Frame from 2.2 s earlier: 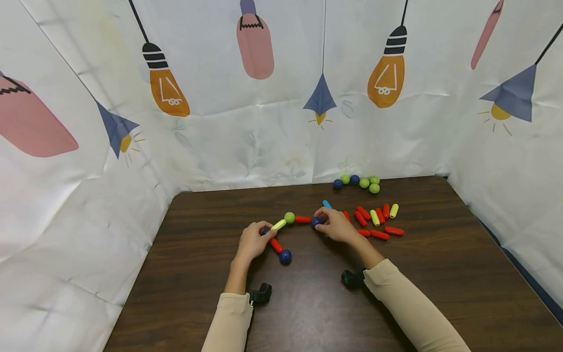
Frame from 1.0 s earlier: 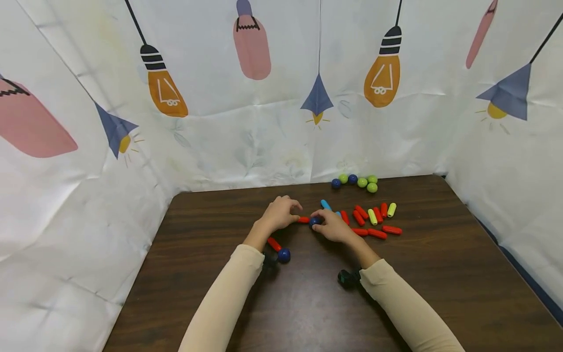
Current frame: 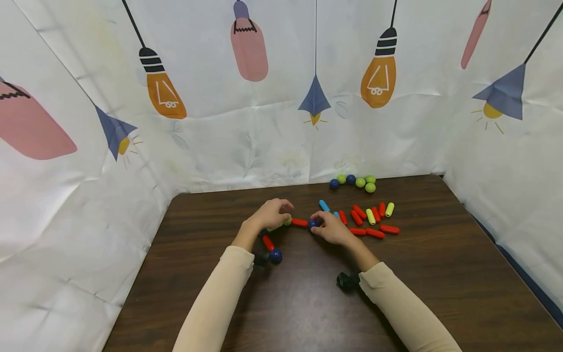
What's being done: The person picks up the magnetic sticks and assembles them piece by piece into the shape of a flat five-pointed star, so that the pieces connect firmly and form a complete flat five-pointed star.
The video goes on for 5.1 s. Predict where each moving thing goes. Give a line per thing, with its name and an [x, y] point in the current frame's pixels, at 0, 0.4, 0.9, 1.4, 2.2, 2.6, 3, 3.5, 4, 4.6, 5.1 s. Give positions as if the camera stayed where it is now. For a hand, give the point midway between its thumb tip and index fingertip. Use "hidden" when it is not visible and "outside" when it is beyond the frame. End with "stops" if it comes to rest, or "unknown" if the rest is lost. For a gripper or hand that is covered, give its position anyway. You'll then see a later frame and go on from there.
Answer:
magnetic stick and ball assembly: [296, 222] [287, 221] [289, 217] [289, 217] [286, 218] [285, 219] [282, 220] [281, 220] [281, 218] [295, 221] [294, 221]
light blue magnetic stick: [324, 205] [324, 205] [324, 205] [324, 205] [324, 205] [324, 205] [323, 206] [318, 199] [314, 231] [313, 234] [312, 235]
left hand: [282, 215] [257, 228] [263, 229] [264, 230] [262, 234] [262, 237] [261, 239] [261, 238] [266, 224] [287, 223] [285, 224]
right hand: [302, 226] [302, 226] [302, 227] [302, 227] [318, 222] [342, 201] [321, 204] [311, 203] [307, 234] [306, 238] [307, 233]

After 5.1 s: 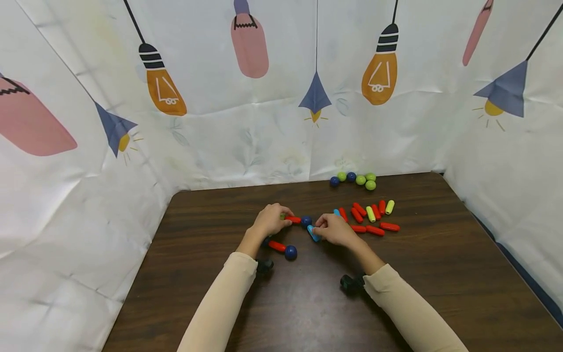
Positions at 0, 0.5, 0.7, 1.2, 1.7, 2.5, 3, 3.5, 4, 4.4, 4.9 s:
magnetic stick and ball assembly: [294, 219] [292, 220] [292, 219] [292, 220] [292, 220] [292, 220] [292, 220] [292, 220] [291, 219] [291, 220] [276, 220]
green magnetic ball: [370, 185] [369, 185] [368, 186] [369, 186] [368, 185] [326, 238] [321, 243] stops
left hand: [285, 221] [282, 221] [282, 222] [282, 222] [282, 223] [282, 222] [282, 222] [282, 222] [281, 222] [284, 222] [305, 234]
right hand: [307, 230] [351, 193] [363, 187] [363, 186] [360, 185] [318, 241] [313, 245] stops

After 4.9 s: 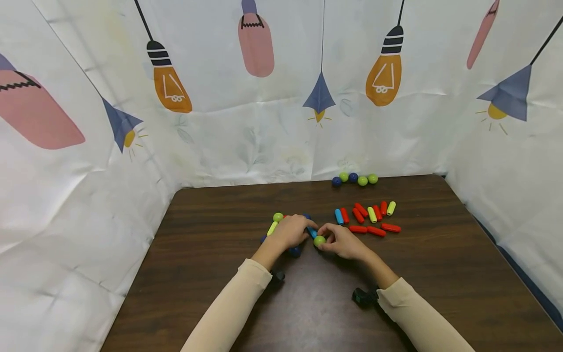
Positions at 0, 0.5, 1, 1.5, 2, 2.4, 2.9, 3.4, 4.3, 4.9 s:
magnetic stick and ball assembly: [278, 218] [276, 217] [276, 218] [289, 219] [290, 219] [294, 217] [299, 214] stops
green magnetic ball: [319, 242] [320, 242] [320, 241] [319, 242] [318, 243] [317, 243] [316, 244] [312, 246] [308, 245] [308, 245]
left hand: [306, 233] [305, 233] [303, 231] [259, 225] [264, 235] [267, 232] [270, 227] [273, 237] [269, 233] [268, 233]
right hand: [311, 244] [311, 244] [311, 242] [310, 243] [307, 243] [306, 244] [303, 245] [301, 246] [350, 217] [357, 233]

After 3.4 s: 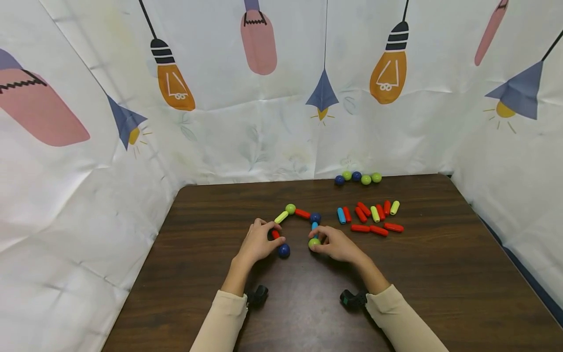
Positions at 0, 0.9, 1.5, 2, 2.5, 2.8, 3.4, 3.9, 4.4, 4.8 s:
red magnetic stick: [379, 231] [379, 231] [379, 231] [379, 231] [379, 231] [414, 248] [350, 231] [296, 239] [294, 243] [294, 245]
red magnetic stick: [360, 228] [360, 228] [360, 228] [351, 237] stops
right hand: [302, 245] [352, 217] [360, 232] [360, 232] [396, 223] [409, 250] [342, 237] [287, 244] [285, 249] [284, 249]

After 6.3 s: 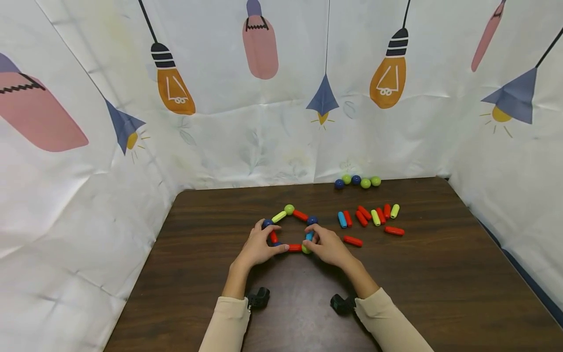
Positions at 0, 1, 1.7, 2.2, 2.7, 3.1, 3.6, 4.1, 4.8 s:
light blue magnetic stick: [309, 237] [310, 233] [309, 231] [308, 231] [306, 232] [301, 233] [297, 233] stops
green magnetic ball: [306, 248] [307, 247] [306, 245] [304, 245] [301, 246] [295, 245] [288, 245] stops
red magnetic stick: [295, 247] [294, 247] [293, 244] [291, 244] [288, 244] [281, 242] [275, 241] [277, 241] hidden
red magnetic stick: [353, 241] [350, 239] [343, 242] [317, 253] [314, 253] [308, 254] [301, 255] [300, 256] [296, 257]
left hand: [276, 239] [279, 248] [278, 245] [276, 244] [273, 244] [267, 241] [261, 238] [268, 235] [284, 244]
right hand: [295, 240] [344, 236] [336, 247] [311, 256] [309, 257] [316, 248] [377, 220] [394, 231] [384, 230]

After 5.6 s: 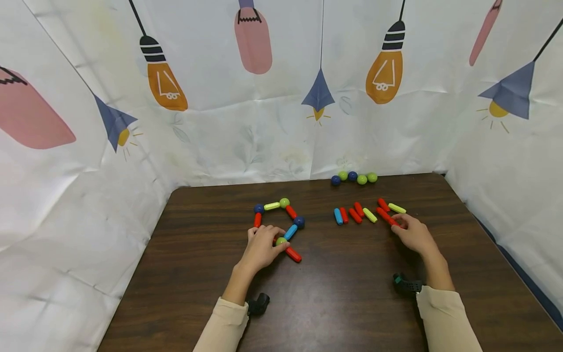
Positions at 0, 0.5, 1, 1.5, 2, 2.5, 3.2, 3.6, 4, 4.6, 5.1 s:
red magnetic stick: [393, 223] [396, 225] [385, 217] [336, 231] [308, 236] [302, 234] [304, 237] [302, 239] [300, 244] stops
left hand: [279, 242] [279, 242] [278, 242] [276, 243] [275, 243] [275, 243] [280, 261] [278, 258] [277, 257] [277, 257] [272, 249]
right hand: [387, 225] [384, 225] [378, 220] [330, 239] [301, 243] [295, 240] [290, 223] [287, 226] [286, 231] [289, 230] [331, 197]

